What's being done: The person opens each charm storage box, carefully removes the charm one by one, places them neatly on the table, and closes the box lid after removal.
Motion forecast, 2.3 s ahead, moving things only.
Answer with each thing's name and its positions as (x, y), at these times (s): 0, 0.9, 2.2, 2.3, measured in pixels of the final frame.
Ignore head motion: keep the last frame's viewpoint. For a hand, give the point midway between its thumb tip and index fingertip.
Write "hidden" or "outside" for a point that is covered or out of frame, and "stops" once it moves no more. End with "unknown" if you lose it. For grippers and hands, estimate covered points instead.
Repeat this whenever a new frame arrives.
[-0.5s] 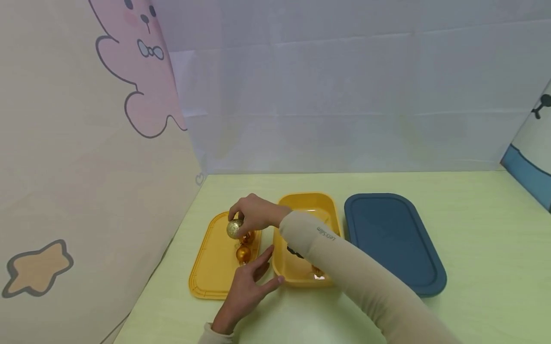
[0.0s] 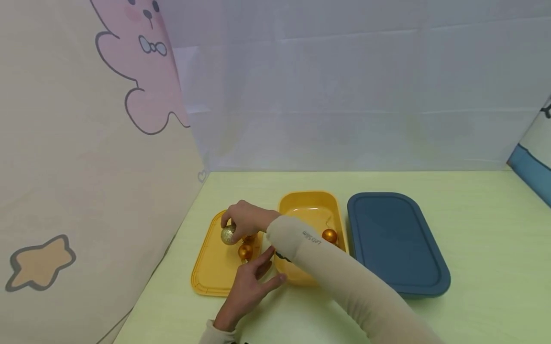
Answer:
pale gold glitter ball ornament: (228, 235) (225, 250) (231, 250) (231, 250)
right hand: (224, 235) (220, 248) (270, 215) (279, 216)

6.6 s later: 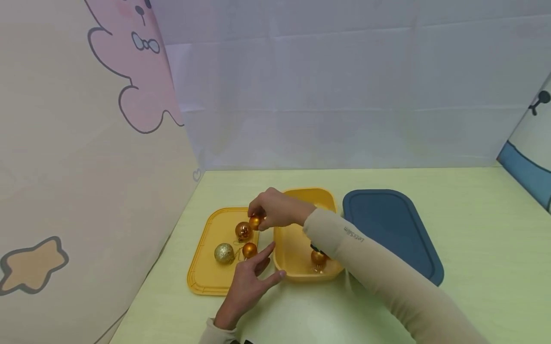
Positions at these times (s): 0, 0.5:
small orange ball ornament: (256, 222) (239, 231)
right hand: (252, 225) (236, 234)

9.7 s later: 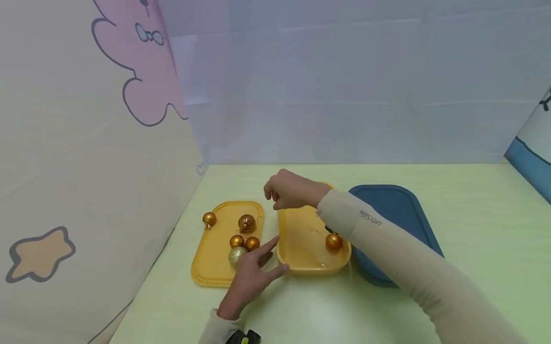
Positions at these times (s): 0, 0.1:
right hand: (269, 206) (280, 210)

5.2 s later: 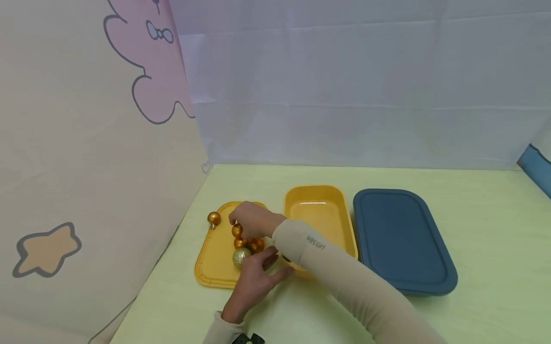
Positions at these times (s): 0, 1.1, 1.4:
right hand: (238, 230) (248, 222) (252, 215)

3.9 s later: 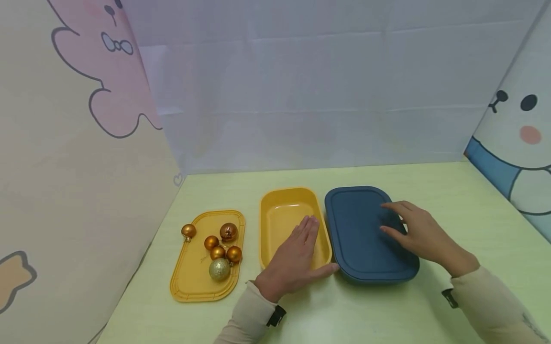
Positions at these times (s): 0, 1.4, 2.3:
right hand: (380, 219) (401, 246) (405, 242)

